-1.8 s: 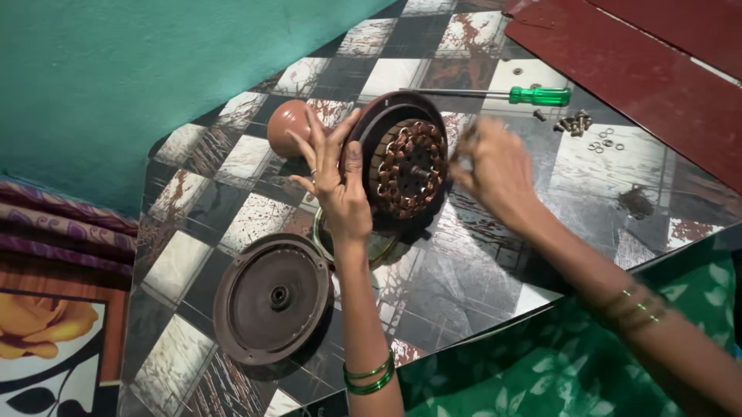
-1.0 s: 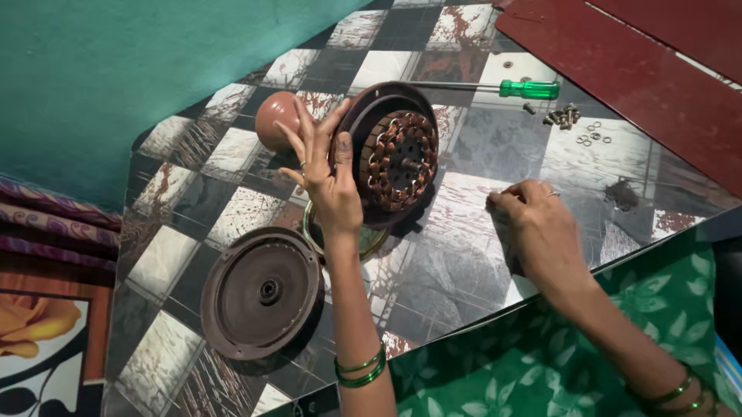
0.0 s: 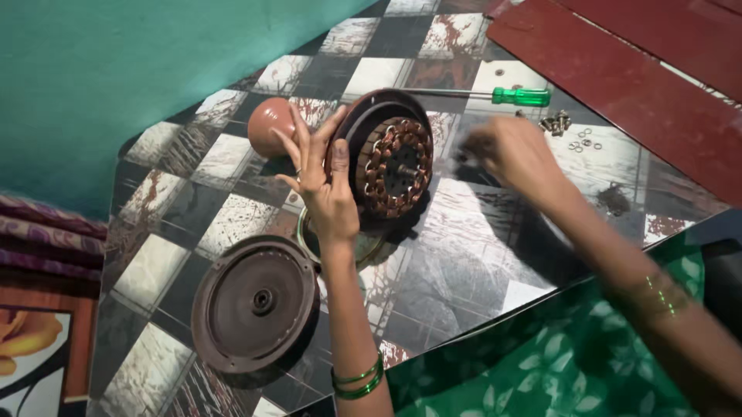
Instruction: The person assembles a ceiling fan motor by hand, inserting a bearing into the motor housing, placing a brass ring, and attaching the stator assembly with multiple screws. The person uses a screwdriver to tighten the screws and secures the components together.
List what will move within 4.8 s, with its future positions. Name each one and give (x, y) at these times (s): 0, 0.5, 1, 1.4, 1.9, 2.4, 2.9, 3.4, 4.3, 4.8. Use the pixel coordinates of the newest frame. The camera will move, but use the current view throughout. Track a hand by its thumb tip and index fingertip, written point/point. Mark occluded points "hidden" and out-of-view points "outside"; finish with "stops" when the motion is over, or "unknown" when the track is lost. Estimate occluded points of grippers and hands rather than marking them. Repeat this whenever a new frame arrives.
ceiling fan motor with copper windings: (381, 161) (377, 162) (372, 159) (374, 155) (373, 155) (371, 157) stops
small dark rag: (463, 155) (536, 190) (525, 166) (454, 196) (502, 165) (615, 127) (585, 117) (573, 128) (511, 117) (589, 133)
left hand: (339, 144)/(342, 116) (336, 143)/(343, 116) (327, 142)/(331, 113) (325, 136)/(330, 106) (323, 137)/(325, 108) (322, 139)/(328, 113) (321, 139)/(326, 112) (316, 141)/(321, 113) (313, 143)/(318, 116) (319, 142)/(325, 116)
right hand: (473, 158)/(464, 150) (552, 173)/(532, 171) (545, 159)/(522, 158) (473, 189)/(450, 194) (523, 165)/(499, 158) (631, 134)/(627, 121) (569, 133)/(597, 113) (593, 146)/(568, 131) (525, 113)/(508, 108) (612, 134)/(586, 129)

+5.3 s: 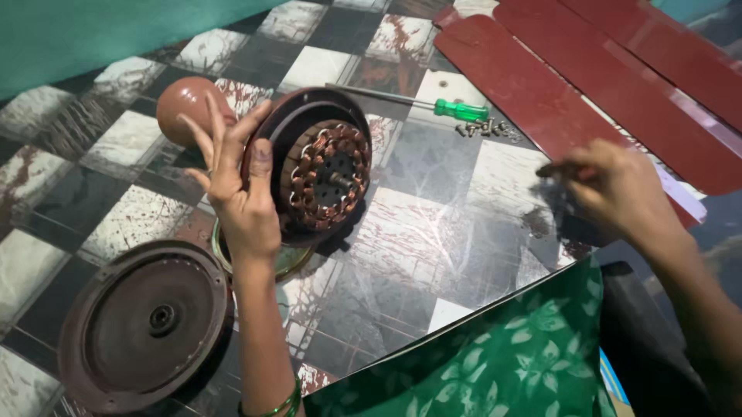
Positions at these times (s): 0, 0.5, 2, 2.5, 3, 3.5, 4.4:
small dark rag: (551, 171) (581, 198) (431, 193) (388, 330) (541, 187) (573, 219) (367, 150)
right hand: (566, 190)/(553, 170) (585, 207)/(589, 190) (448, 195)/(425, 188) (423, 308)/(390, 319) (563, 198)/(552, 177) (574, 225)/(584, 214) (372, 163)/(368, 146)

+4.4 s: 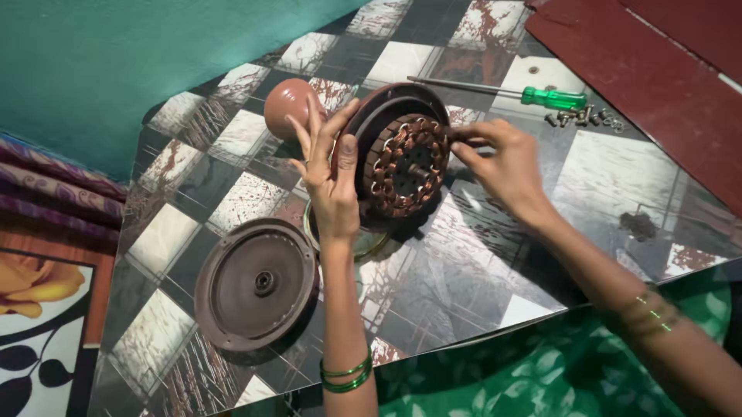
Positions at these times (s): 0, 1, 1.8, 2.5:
ceiling fan motor with copper windings: (394, 156) (397, 163) (406, 169) (406, 169)
small dark rag: (451, 136) (538, 211) stops
brass ring: (345, 228) (345, 228) (356, 237) (369, 275)
left hand: (347, 137)/(356, 107) (355, 134)/(366, 110) (360, 142)/(371, 118) (366, 137)/(379, 113)
right hand: (455, 149)/(452, 131) (487, 252)/(476, 223) (398, 269)/(380, 250) (415, 308)/(399, 289)

